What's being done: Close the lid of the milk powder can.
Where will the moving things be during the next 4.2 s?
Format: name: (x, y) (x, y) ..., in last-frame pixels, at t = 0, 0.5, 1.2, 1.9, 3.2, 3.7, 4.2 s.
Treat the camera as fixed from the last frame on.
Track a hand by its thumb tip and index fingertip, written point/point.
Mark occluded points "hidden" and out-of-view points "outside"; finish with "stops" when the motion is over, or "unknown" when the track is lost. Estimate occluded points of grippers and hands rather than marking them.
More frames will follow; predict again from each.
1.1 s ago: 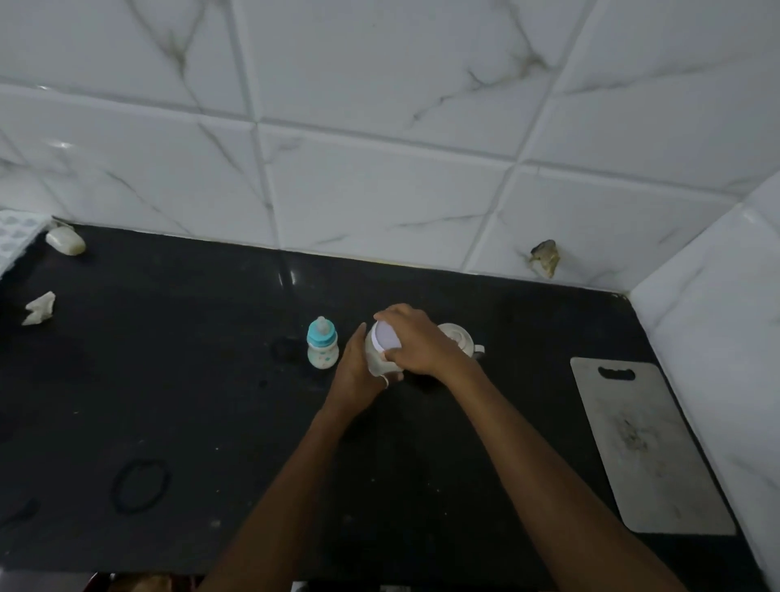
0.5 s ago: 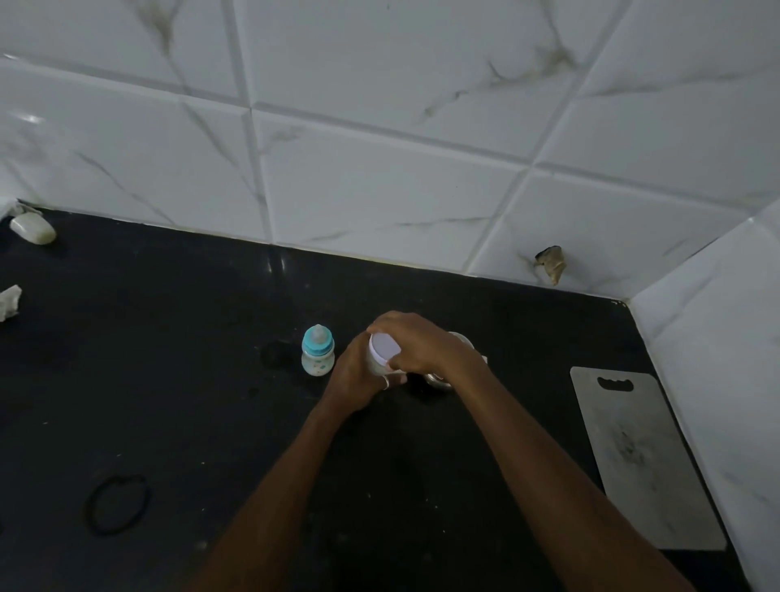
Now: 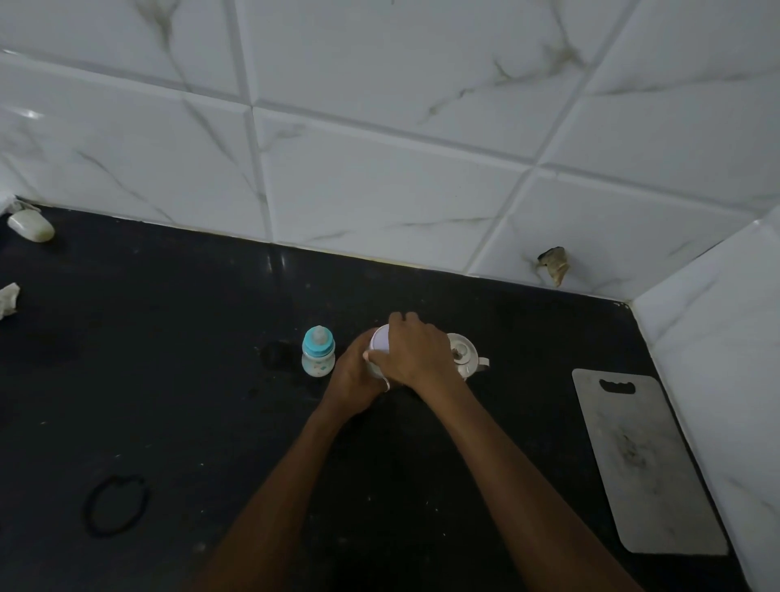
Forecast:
right hand: (367, 353)/(391, 316) (393, 371)/(375, 326) (396, 371)/(366, 324) (384, 367)/(374, 316) (388, 374)/(373, 322) (390, 369)/(379, 320) (388, 370)/(380, 320)

